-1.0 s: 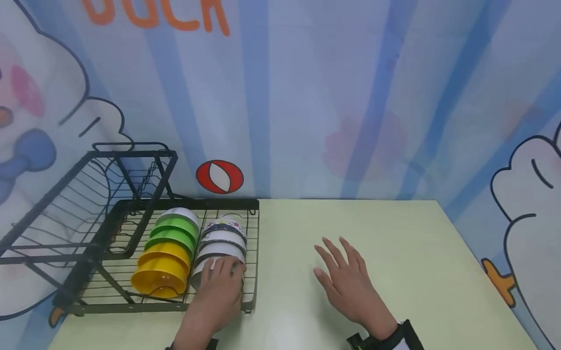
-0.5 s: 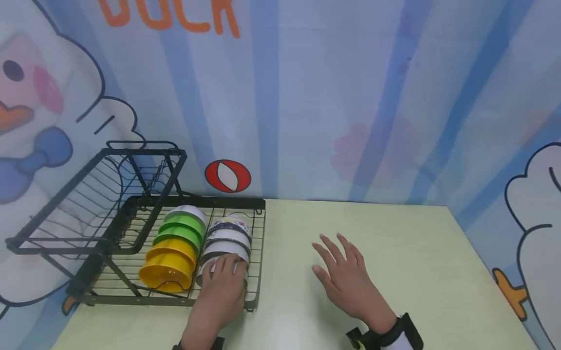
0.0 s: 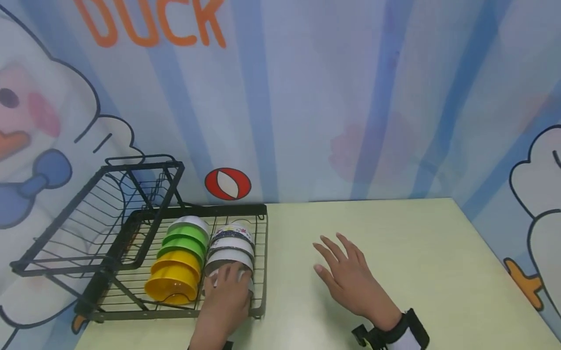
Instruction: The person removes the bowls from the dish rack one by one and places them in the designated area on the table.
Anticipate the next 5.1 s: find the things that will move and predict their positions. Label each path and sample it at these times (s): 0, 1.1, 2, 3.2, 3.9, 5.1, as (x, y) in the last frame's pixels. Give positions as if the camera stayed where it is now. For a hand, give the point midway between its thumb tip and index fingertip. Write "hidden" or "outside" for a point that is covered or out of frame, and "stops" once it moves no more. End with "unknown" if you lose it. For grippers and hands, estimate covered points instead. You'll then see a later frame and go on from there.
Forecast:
white bowl with dark rim: (228, 281) (231, 282) (231, 291) (230, 289) (238, 288) (271, 274)
left hand: (251, 276) (249, 278) (244, 285) (234, 281) (248, 280) (264, 268)
right hand: (312, 249) (318, 246) (313, 240) (320, 236) (311, 243) (289, 262)

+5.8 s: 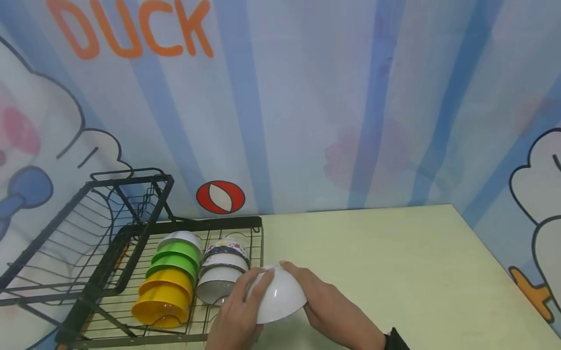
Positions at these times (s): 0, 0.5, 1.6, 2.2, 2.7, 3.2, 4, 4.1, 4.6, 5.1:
white bowl with dark rim: (276, 296) (281, 297) (291, 284) (300, 272) (306, 267) (309, 262) stops
left hand: (270, 285) (273, 285) (276, 279) (275, 274) (277, 273) (279, 276) (277, 275) (277, 275) (276, 274) (273, 273)
right hand: (286, 273) (289, 272) (303, 265) (314, 254) (320, 248) (322, 247) (324, 251) stops

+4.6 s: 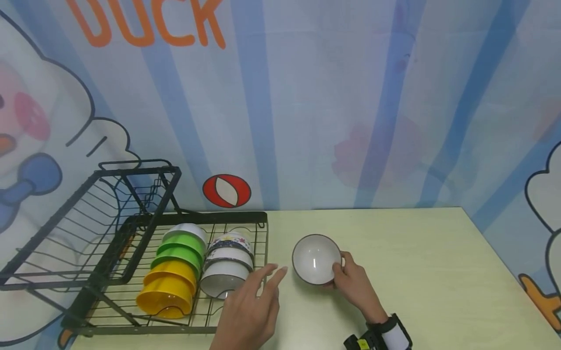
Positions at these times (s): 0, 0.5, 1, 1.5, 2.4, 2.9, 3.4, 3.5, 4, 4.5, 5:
left hand: (281, 272) (278, 270) (272, 267) (265, 265) (242, 273) (240, 273) (241, 273) (241, 273) (241, 274) stops
right hand: (330, 252) (331, 252) (331, 251) (335, 249) (338, 244) (333, 246) (330, 249) (329, 249) (326, 250) (320, 257) (307, 259)

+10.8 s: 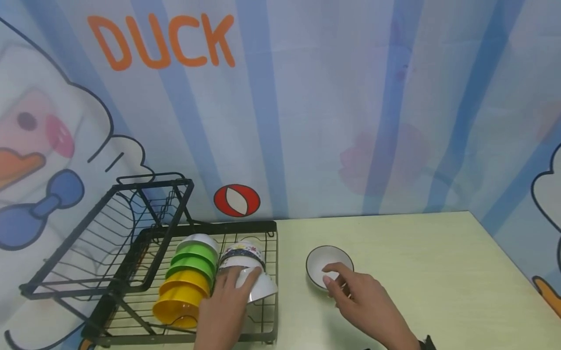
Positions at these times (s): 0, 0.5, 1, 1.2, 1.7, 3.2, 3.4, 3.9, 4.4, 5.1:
white bowl with dark rim: (252, 286) (257, 284) (265, 284) (269, 285) (276, 287) (290, 291) (291, 291) (299, 288) (315, 273) (330, 260)
left hand: (256, 281) (258, 280) (260, 277) (262, 278) (267, 279) (278, 275) (280, 273) (281, 270) stops
right hand: (317, 268) (313, 271) (309, 276) (306, 278) (302, 281) (305, 272) (307, 271) (317, 270) (330, 262) (345, 256)

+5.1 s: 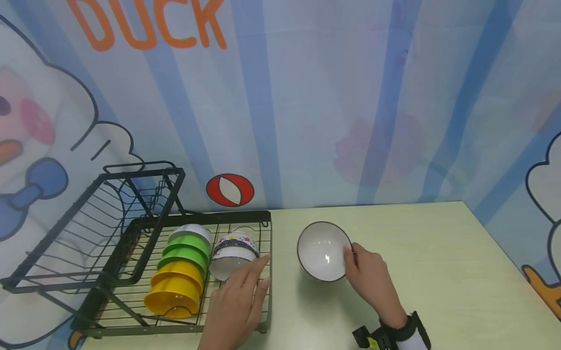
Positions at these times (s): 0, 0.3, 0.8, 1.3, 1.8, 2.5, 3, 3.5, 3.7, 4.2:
left hand: (271, 260) (270, 261) (269, 261) (268, 261) (267, 262) (263, 261) (255, 260) (246, 260) stops

